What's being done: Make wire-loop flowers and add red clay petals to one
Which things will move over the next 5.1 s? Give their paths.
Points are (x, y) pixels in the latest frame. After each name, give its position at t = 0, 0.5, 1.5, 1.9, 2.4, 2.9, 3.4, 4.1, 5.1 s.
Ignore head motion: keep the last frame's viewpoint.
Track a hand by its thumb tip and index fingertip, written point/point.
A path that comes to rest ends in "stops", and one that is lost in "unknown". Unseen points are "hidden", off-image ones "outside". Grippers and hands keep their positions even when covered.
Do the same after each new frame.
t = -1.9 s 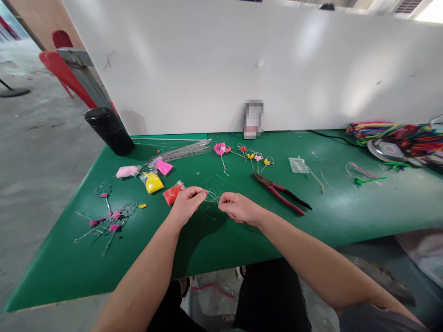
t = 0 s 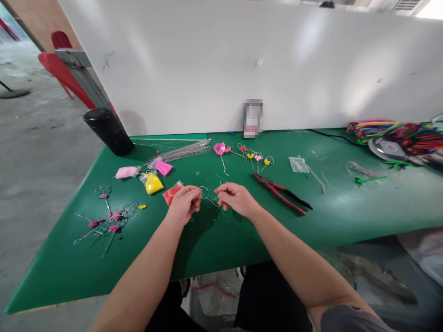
thin silver wire loop flower: (208, 195) (207, 197) (208, 198) (209, 200) (208, 199) (205, 199) (205, 198) (210, 197) (213, 202)
left hand: (201, 191)/(199, 192) (205, 195)/(202, 199) (203, 195)/(202, 198) (204, 199)/(204, 202) (206, 197)/(204, 201) (205, 195)/(203, 198) (203, 196)/(204, 198) (205, 196)/(204, 198) (209, 201)/(209, 203)
right hand: (215, 195)/(215, 196) (214, 201)/(206, 196) (217, 201)/(211, 203) (217, 197)/(208, 197) (212, 201)/(201, 192) (208, 201)/(207, 206) (208, 207)/(206, 215) (217, 179)/(219, 183) (213, 169)/(217, 173)

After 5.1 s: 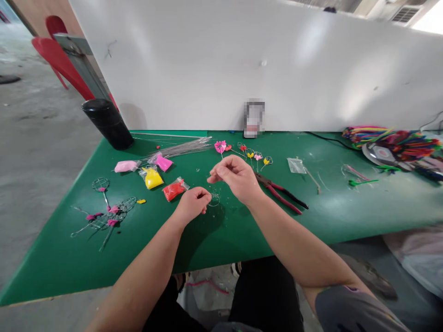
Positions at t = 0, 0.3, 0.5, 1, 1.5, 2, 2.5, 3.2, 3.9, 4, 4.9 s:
thin silver wire loop flower: (214, 198) (211, 196) (211, 201) (211, 204) (213, 211) (202, 194) (201, 185) stops
left hand: (210, 197)/(209, 200) (208, 194)/(207, 196) (210, 199)/(209, 200) (212, 205)/(209, 206) (215, 210)/(212, 210) (202, 198)/(206, 196) (207, 189)/(207, 191) (201, 190)/(201, 193) (203, 190)/(204, 193) (201, 189)/(202, 193) (198, 191)/(199, 196)
right hand: (217, 165)/(220, 169) (223, 178)/(219, 171) (216, 194)/(211, 197) (214, 189)/(216, 192) (214, 192)/(218, 194) (212, 187)/(228, 190) (217, 187)/(216, 190) (212, 197)/(208, 203) (216, 199)/(212, 200) (218, 199)/(215, 201) (225, 198)/(215, 199)

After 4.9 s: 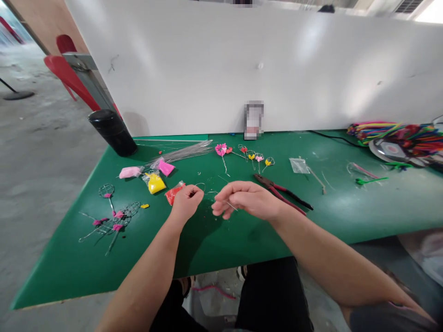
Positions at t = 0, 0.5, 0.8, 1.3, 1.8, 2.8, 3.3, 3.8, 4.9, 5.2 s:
left hand: (200, 194)/(201, 199) (203, 194)/(202, 199) (203, 196)/(202, 202) (205, 196)/(205, 202) (211, 201)/(204, 203) (207, 200)/(202, 202) (205, 198)/(200, 201) (201, 193)/(201, 200) (205, 193)/(206, 195) (205, 196)/(205, 200)
right hand: (225, 201)/(215, 202) (216, 194)/(227, 201) (211, 189)/(218, 195) (216, 182)/(214, 185) (209, 198)/(206, 198) (232, 194)/(227, 195) (208, 193)/(207, 198) (211, 201)/(214, 202) (213, 187)/(212, 194) (210, 182)/(210, 187)

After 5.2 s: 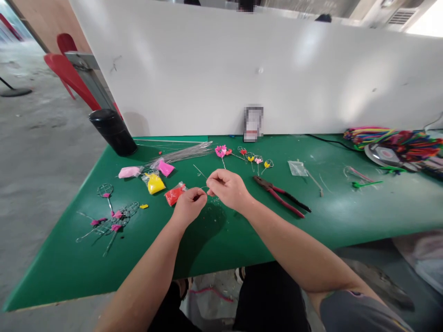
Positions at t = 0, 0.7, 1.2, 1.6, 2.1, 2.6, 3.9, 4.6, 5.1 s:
left hand: (206, 197)/(205, 201) (208, 201)/(205, 205) (203, 197)/(202, 202) (203, 196)/(199, 204) (204, 197)/(204, 204) (205, 196)/(201, 198) (203, 195)/(195, 198) (201, 194)/(201, 199) (204, 195)/(203, 194)
right hand: (211, 183)/(211, 188) (208, 192)/(194, 184) (217, 196)/(216, 201) (205, 186)/(209, 188) (205, 178)/(200, 183) (208, 196)/(205, 195) (203, 196)/(195, 192) (206, 201)/(206, 197) (212, 191)/(209, 193)

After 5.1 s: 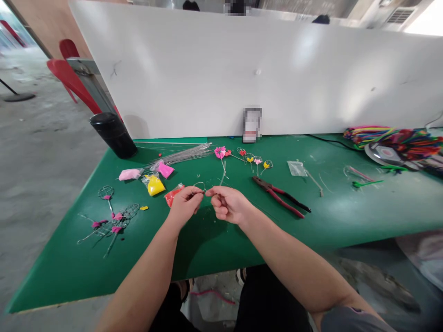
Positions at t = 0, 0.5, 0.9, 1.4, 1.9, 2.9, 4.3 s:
thin silver wire loop flower: (201, 188) (200, 188) (201, 189) (209, 195) (202, 195) (201, 191) (203, 190)
left hand: (203, 196)/(202, 195) (204, 195)/(200, 198) (205, 196)/(202, 194) (206, 201)/(204, 200) (210, 209)/(205, 209) (197, 187)/(203, 186) (199, 192)/(199, 194)
right hand: (211, 193)/(208, 194) (209, 193)/(208, 194) (211, 190)/(211, 191) (210, 193)/(210, 190) (205, 194)/(203, 193) (202, 194)/(202, 196) (206, 195)/(199, 193)

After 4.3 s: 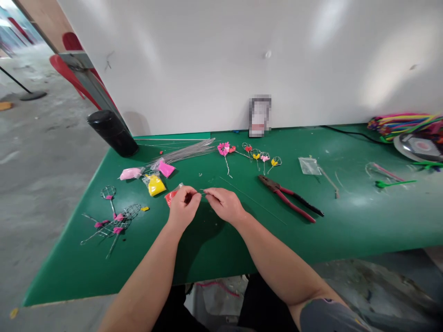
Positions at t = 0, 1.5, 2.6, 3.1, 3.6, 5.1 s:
left hand: (199, 195)/(198, 197) (200, 201)/(205, 199) (202, 196)/(204, 198) (199, 191)/(194, 181) (200, 197)/(199, 196) (194, 196)/(195, 199)
right hand: (207, 197)/(200, 195) (211, 189)/(212, 191) (212, 190)/(213, 192) (204, 198)/(208, 199) (206, 193)/(209, 195) (211, 189)/(212, 191)

